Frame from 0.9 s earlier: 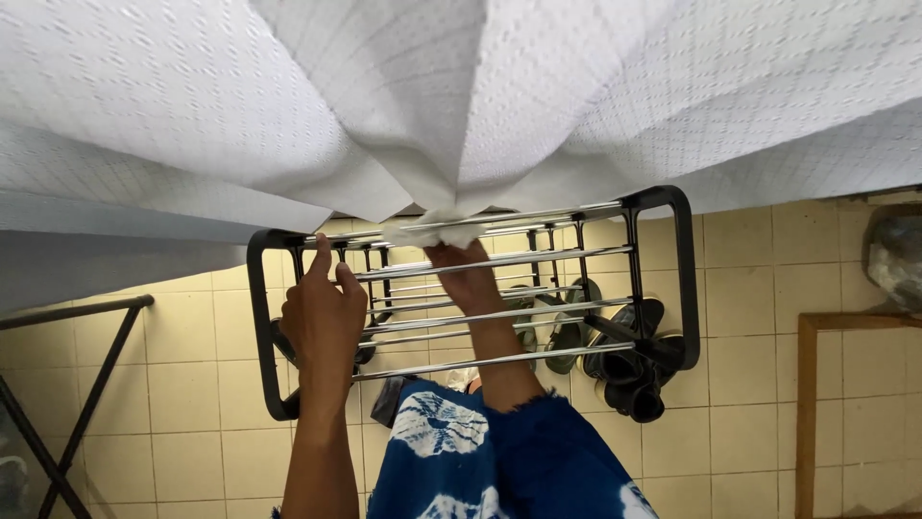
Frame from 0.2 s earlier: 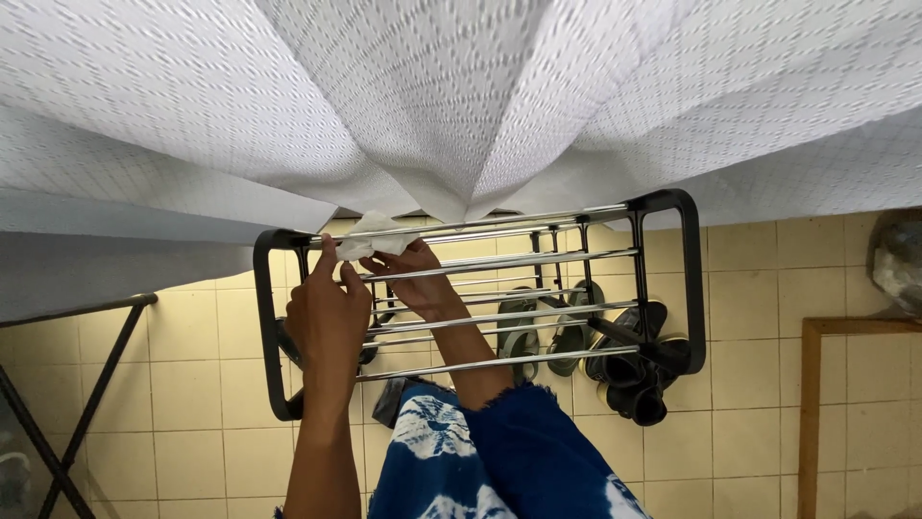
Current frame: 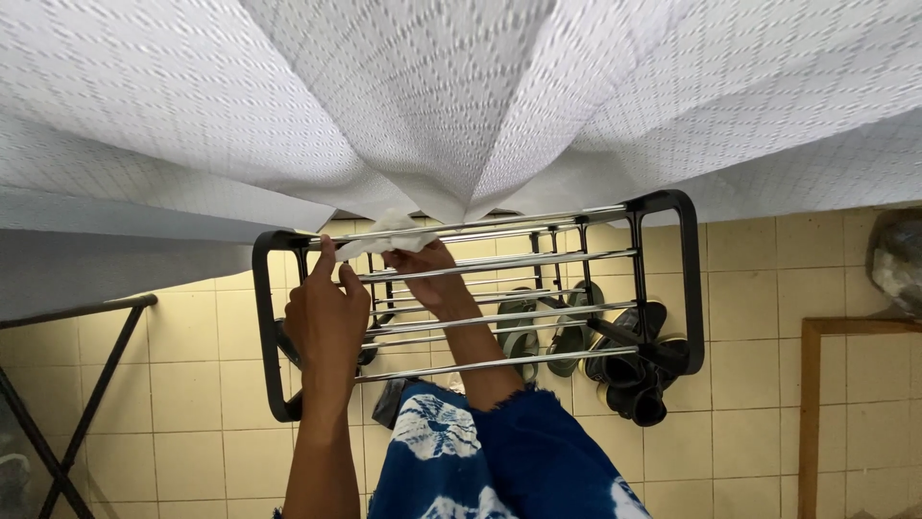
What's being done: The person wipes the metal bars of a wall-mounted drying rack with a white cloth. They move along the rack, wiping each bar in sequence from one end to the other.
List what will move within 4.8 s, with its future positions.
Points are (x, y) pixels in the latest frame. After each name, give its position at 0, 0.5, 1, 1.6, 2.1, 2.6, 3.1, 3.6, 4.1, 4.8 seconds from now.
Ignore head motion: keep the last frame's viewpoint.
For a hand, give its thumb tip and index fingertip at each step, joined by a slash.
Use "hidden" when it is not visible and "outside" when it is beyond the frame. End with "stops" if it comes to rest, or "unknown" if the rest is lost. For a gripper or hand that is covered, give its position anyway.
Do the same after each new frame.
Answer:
white cloth: (389, 235) (467, 227) (527, 221) (505, 223) (380, 239) (379, 238) (522, 216) (568, 219) (526, 275) (501, 386)
right hand: (402, 247)/(402, 228) (473, 233)/(477, 216) (535, 228)/(538, 215) (504, 233)/(512, 213) (385, 245)/(386, 227) (388, 241)/(387, 221) (532, 224)/(537, 207) (574, 230)/(581, 219) (532, 282)/(536, 266) (503, 393)/(499, 371)

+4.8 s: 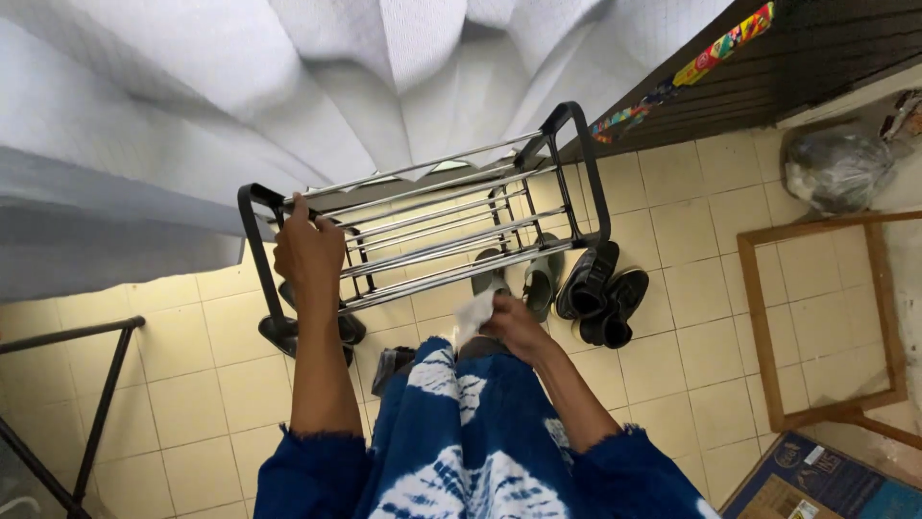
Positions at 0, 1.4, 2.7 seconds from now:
white cloth: (474, 313) (402, 183) (358, 197)
right hand: (475, 316)/(471, 301) (418, 176)/(398, 175) (372, 195)/(359, 189)

